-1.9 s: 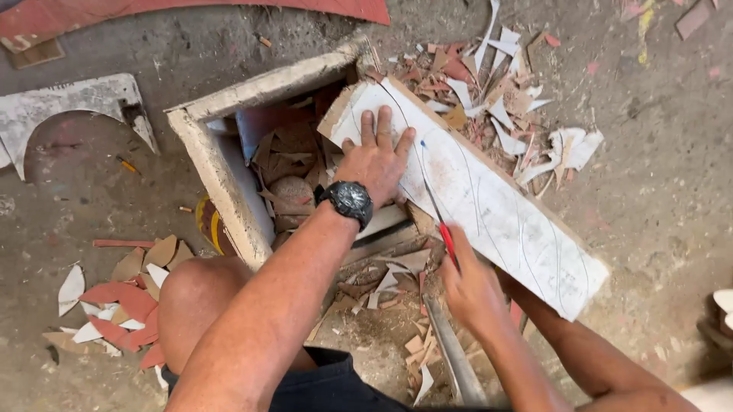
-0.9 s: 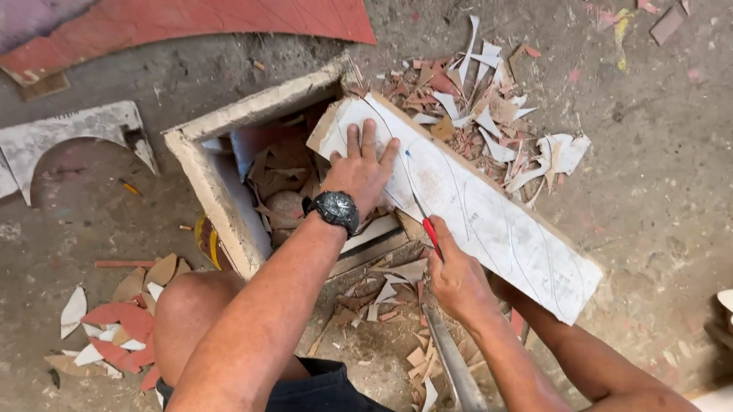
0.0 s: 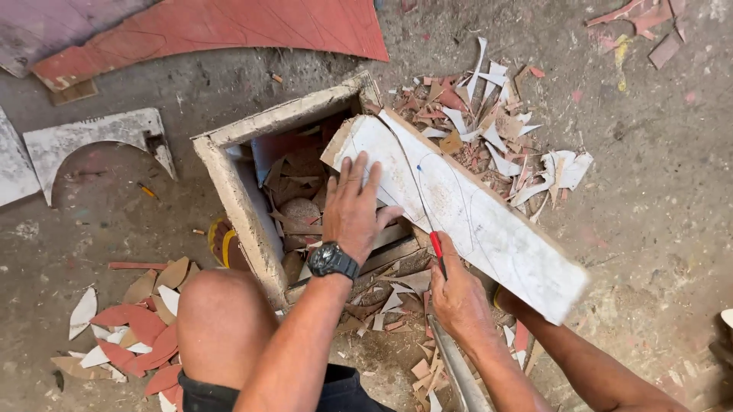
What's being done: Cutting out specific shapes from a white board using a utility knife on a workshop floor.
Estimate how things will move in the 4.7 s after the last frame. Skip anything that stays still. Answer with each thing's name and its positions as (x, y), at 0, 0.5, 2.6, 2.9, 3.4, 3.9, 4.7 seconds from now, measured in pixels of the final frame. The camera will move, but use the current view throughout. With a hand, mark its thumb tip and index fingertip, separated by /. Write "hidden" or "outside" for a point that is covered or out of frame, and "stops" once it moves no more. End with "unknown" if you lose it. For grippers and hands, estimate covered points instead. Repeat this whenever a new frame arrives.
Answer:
red-handled narrow saw: (433, 235) (438, 231) hidden (543, 331) hidden hidden hidden
long white board with traced curves: (456, 212) (442, 200) outside outside (516, 401) (495, 368) (498, 385)
left hand: (400, 205)/(378, 160) (418, 207)/(390, 202) (385, 322)/(379, 311) (433, 383)/(429, 366) (451, 394)/(436, 375) (435, 361)/(414, 361) (418, 344)/(421, 338)
right hand: (435, 267)/(440, 231) (439, 269)/(443, 232) outside (505, 373)/(551, 318) (485, 340)/(487, 337) (483, 333)/(486, 333) (486, 352)/(490, 356)

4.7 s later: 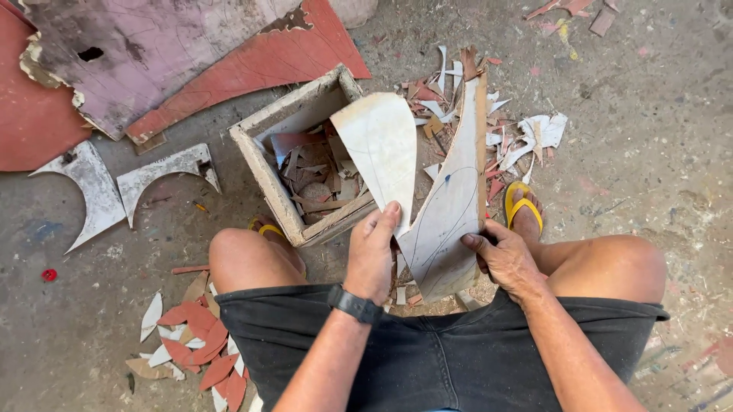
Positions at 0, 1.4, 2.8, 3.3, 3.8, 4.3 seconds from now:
red-handled narrow saw: hidden hidden (398, 209) (468, 192) (463, 180) (444, 198)
long white board with traced curves: (449, 212) (455, 177) (343, 228) (356, 213) stops
small wedge-shaped white board piece: (381, 149) (265, 159) (165, 187) (360, 202) (427, 213) (413, 188)
left hand: (391, 209)/(401, 221) (300, 205)/(308, 222) (197, 277)/(211, 249) (331, 253)/(334, 248) (407, 194)/(400, 197) (414, 160)/(410, 161)
right hand: (464, 236)/(472, 244) (468, 195)/(476, 211) (379, 248)/(383, 230) (453, 214)/(473, 182) (449, 207)/(454, 191) (439, 214)/(450, 192)

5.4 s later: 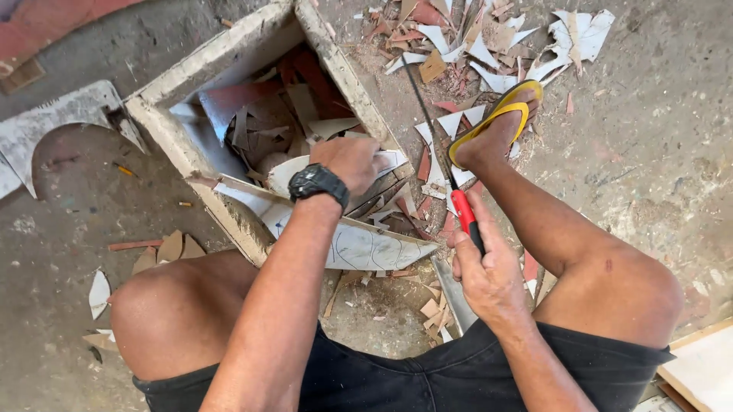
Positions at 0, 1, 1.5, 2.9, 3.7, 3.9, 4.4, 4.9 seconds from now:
red-handled narrow saw: (456, 195) (433, 201) (419, 184) (414, 173) (405, 151) (407, 149) (443, 215) (448, 228)
left hand: (388, 163)/(377, 162) (391, 150)/(374, 163) (390, 148)/(376, 163) (394, 153)/(374, 168) (401, 158)/(380, 172) (400, 160)/(381, 174) (396, 150)/(369, 172) (394, 148)/(371, 168)
right hand: (463, 238)/(472, 195) (441, 236)/(441, 195) (430, 219)/(426, 182) (426, 208)/(425, 169) (408, 189)/(411, 152) (419, 186)/(423, 146) (452, 254)/(455, 208) (458, 273)/(462, 226)

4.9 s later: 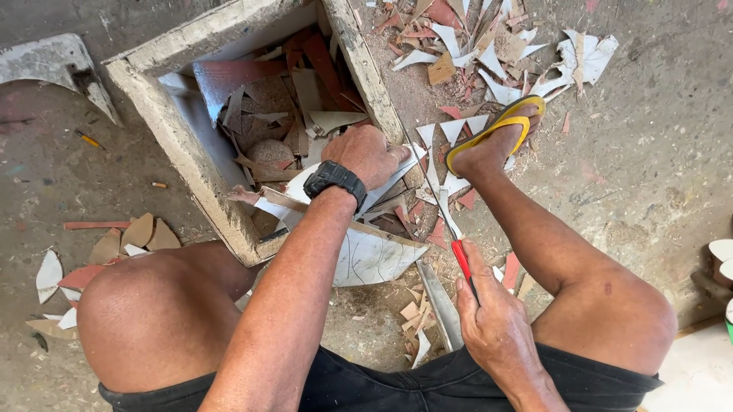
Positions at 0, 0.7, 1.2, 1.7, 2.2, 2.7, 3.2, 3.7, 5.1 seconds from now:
red-handled narrow saw: (455, 240) (425, 180) (451, 231) (427, 182) (427, 179) (436, 167) (452, 229) (452, 241) (492, 185)
small wedge-shaped white board piece: (384, 183) (381, 180) (381, 178) (384, 184) (381, 184) (389, 186) (382, 191) (379, 195) (382, 124)
left hand: (406, 150)/(379, 168) (405, 157)/(381, 171) (404, 154)/(382, 167) (405, 151)/(382, 172) (412, 177)/(387, 173) (411, 178)/(388, 175) (415, 173)/(380, 177) (413, 173)/(380, 177) (401, 81)/(379, 97)
right hand: (461, 287)/(469, 239) (437, 224)/(435, 184) (452, 264)/(452, 220) (432, 219)/(434, 178) (432, 218)/(436, 177) (437, 201)/(442, 159) (460, 276)/(464, 228) (460, 275)/(460, 232) (484, 222)/(500, 182)

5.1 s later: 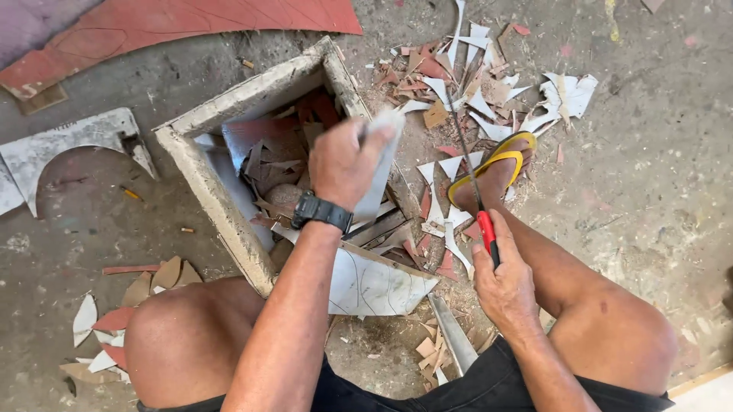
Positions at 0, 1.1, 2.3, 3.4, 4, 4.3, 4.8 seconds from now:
red-handled narrow saw: (481, 213) (435, 216) (416, 208) (404, 177) (427, 221) (429, 235) (425, 236)
small wedge-shaped white board piece: (376, 166) (408, 228) (404, 229) (398, 227) (408, 228) stops
left hand: (388, 130)/(373, 144) (379, 165)/(370, 181) (389, 159)/(382, 183) stops
right hand: (476, 247)/(489, 210) (439, 251)/(448, 215) (424, 241)/(426, 204) (409, 205)/(412, 170) (433, 257)/(437, 217) (435, 274)/(442, 231) (431, 263)/(432, 228)

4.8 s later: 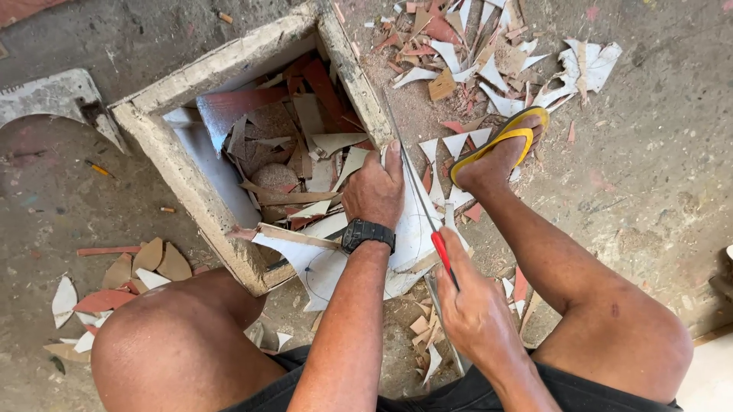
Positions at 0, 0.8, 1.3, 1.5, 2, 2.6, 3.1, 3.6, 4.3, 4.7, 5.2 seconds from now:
red-handled narrow saw: (435, 233) (407, 162) (433, 222) (432, 227) (411, 178) (436, 163) (435, 237) (443, 232) (418, 195) (417, 206) (425, 232)
right hand: (442, 266)/(443, 223) (412, 195)/(415, 155) (437, 263)/(446, 217) (435, 268)/(444, 222) (413, 214)/(419, 171) (431, 202)/(441, 159) (436, 284)/(448, 237) (442, 280)/(460, 232) (423, 233)/(429, 194) (425, 241)/(433, 199) (425, 271)/(432, 227)

